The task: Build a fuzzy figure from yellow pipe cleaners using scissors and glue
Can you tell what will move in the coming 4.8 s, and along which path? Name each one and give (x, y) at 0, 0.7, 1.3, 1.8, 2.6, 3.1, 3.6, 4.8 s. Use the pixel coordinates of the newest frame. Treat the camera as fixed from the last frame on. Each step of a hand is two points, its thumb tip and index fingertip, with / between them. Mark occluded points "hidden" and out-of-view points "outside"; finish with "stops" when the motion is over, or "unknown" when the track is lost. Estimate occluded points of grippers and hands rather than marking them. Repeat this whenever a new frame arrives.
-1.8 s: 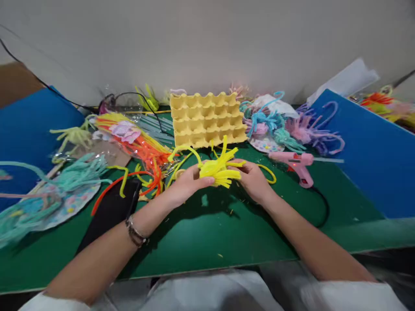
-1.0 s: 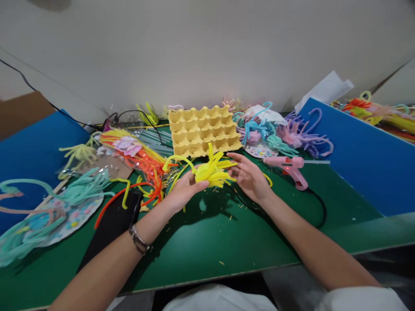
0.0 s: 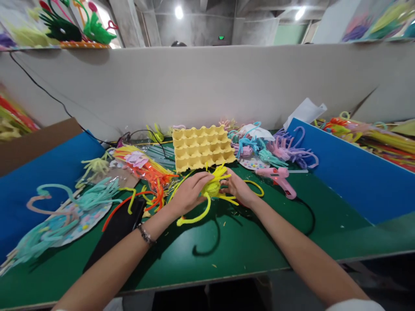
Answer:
yellow pipe cleaner swan body: (210, 187) (209, 232) (205, 240) (195, 241) (190, 217) (175, 227) stops
yellow pipe cleaner wing bundle: (220, 175) (219, 195) (214, 198) (225, 195) (261, 225) (223, 247) (213, 240) (201, 234)
left hand: (204, 193)/(215, 179) (198, 222)/(214, 202) (209, 253)/(212, 217) (204, 247)/(199, 217) (194, 222)/(183, 206) (174, 247)/(171, 226) (204, 246)/(205, 250) (202, 236)/(201, 252)
right hand: (223, 173)/(217, 173) (212, 214)/(210, 206) (206, 203)/(205, 196) (224, 196)/(221, 189) (248, 231)/(247, 224) (230, 244)/(223, 253) (219, 238)/(213, 245) (202, 233)/(196, 230)

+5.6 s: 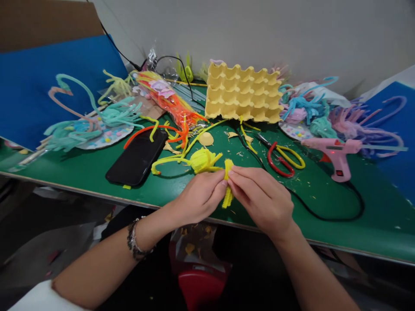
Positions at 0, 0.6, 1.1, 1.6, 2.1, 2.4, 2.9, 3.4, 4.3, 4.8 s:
yellow pipe cleaner swan body: (202, 161) (202, 161) (202, 161) (226, 179) (227, 179) (227, 183) (230, 181) (229, 183) (225, 174) (226, 175)
yellow pipe cleaner wing bundle: (228, 181) (235, 181) (256, 161) (244, 172) (238, 176) (244, 178) (246, 177) (246, 180) (238, 172) (238, 170)
left hand: (228, 181)/(223, 195) (232, 180)/(242, 194) (205, 173)/(207, 146) (210, 181)/(220, 169) (221, 198)/(225, 161) (220, 193)/(231, 163) (224, 178)/(232, 164) (223, 180)/(232, 167) (230, 187)/(225, 175) (229, 189)/(227, 174)
right hand: (231, 183)/(225, 180) (242, 187)/(223, 171) (247, 162)/(242, 164) (240, 169)/(231, 164) (240, 173)/(226, 165) (239, 176)/(230, 170) (253, 175)/(247, 170) (252, 177)/(246, 175) (221, 186)/(224, 165) (222, 183)/(227, 167)

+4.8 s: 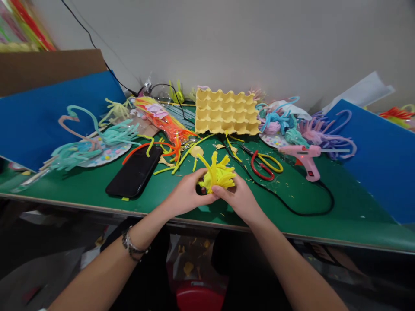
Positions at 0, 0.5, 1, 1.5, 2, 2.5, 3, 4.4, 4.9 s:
yellow pipe cleaner swan body: (213, 181) (214, 185) (220, 191) (210, 172) stops
yellow pipe cleaner wing bundle: (223, 176) (223, 171) (251, 159) (256, 164) (224, 192) (219, 188) (220, 199) (222, 207) (220, 206)
left hand: (217, 193)/(215, 180) (217, 199)/(216, 175) (209, 198)/(215, 180) (206, 176)/(198, 159) (224, 198)/(222, 206) (219, 195)/(209, 210) (218, 199)/(208, 214) (222, 206)/(211, 221) (220, 203)/(209, 219)
right hand: (210, 187)/(214, 174) (243, 176)/(222, 168) (245, 163)/(245, 168) (245, 168)/(246, 172) (227, 197)/(218, 193) (223, 191)/(217, 187) (220, 198)/(214, 198) (225, 198)/(220, 204) (221, 201)/(218, 204)

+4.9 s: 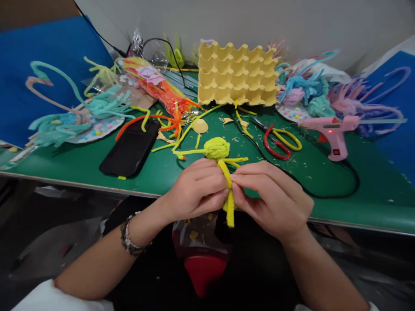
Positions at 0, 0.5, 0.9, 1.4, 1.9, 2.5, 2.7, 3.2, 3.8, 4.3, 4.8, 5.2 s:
yellow pipe cleaner wing bundle: (230, 189) (231, 189) (229, 190) (228, 193) (231, 193) (229, 194) (231, 196) (228, 192) (230, 198) (229, 203) (227, 197) (227, 198)
left hand: (230, 186)/(216, 203) (230, 188)/(218, 201) (231, 191)/(217, 203) (229, 192)/(218, 205) (231, 192)/(218, 206) (233, 192)/(220, 208) (234, 195)/(220, 210) (229, 189)/(214, 205) (234, 199)/(219, 212) (236, 202)/(216, 215) (228, 192)/(215, 208) (235, 203)/(217, 209)
right hand: (231, 183)/(226, 186) (235, 179)/(234, 186) (233, 188)/(235, 198) (235, 187)/(234, 203) (235, 189)/(234, 198) (235, 183)/(234, 199) (235, 186)/(235, 202) (231, 185)/(229, 193) (236, 189)/(236, 209) (231, 189)/(242, 206) (231, 190)/(232, 202) (234, 189)/(234, 206)

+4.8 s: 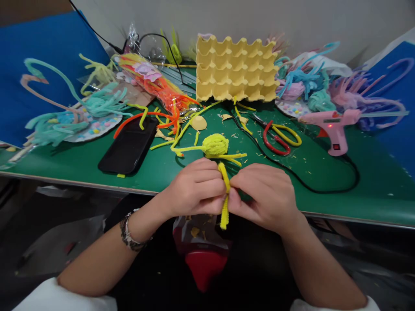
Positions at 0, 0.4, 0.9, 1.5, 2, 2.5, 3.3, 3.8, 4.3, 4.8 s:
yellow pipe cleaner wing bundle: (226, 193) (225, 193) (227, 190) (224, 187) (225, 192) (225, 192) (237, 183) (245, 176) (271, 107) (257, 143)
red and yellow handled scissors: (273, 133) (273, 133) (273, 133) (273, 133) (273, 133) (273, 133) (273, 133) (287, 134) hidden (313, 146)
left hand: (227, 188)/(213, 204) (233, 198)/(216, 205) (226, 185)/(214, 201) (225, 185)/(212, 200) (227, 189)/(212, 203) (225, 187)/(210, 202) (229, 182)/(217, 194) (234, 180)/(229, 191) (253, 125)/(249, 137) (238, 150)/(236, 167)
right hand: (230, 185)/(231, 198) (232, 184)/(232, 201) (232, 182)/(232, 196) (231, 180)/(231, 196) (231, 184)/(237, 202) (233, 183)/(235, 199) (276, 135)/(270, 142) (278, 132)/(283, 128) (308, 115)/(310, 120) (271, 163)/(285, 164)

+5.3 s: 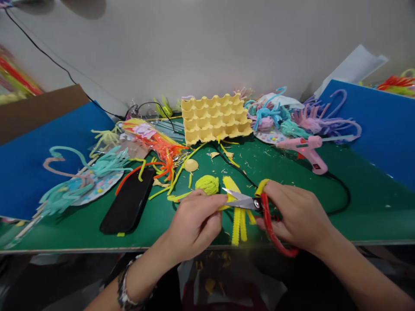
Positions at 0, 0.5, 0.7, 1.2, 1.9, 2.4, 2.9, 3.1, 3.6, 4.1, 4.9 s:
yellow pipe cleaner wing bundle: (237, 208) (233, 208) (233, 206) (232, 204) (227, 204) (226, 198) (222, 206) (220, 203) (216, 204) (223, 199) (215, 200)
red and yellow handled scissors: (259, 205) (254, 203) (254, 202) (250, 200) (260, 185) (246, 191) (245, 199) (245, 196) (237, 202) (250, 196) (240, 197)
left hand: (216, 208)/(229, 217) (214, 204)/(218, 222) (214, 204)/(216, 220) (214, 204)/(219, 216) (227, 202)/(230, 220) (240, 223)/(224, 193) (216, 188)/(217, 207) (205, 181)/(211, 197) (215, 193)/(216, 193) (208, 184)/(211, 182) (222, 198)/(214, 200)
right hand: (257, 205)/(264, 207) (250, 204)/(262, 208) (248, 204)/(262, 209) (241, 209)/(255, 204) (237, 205)/(241, 192) (220, 206)/(212, 197) (216, 220)/(207, 209) (217, 216)/(209, 204) (209, 219)/(213, 210) (220, 205)/(213, 197) (217, 219)/(226, 205)

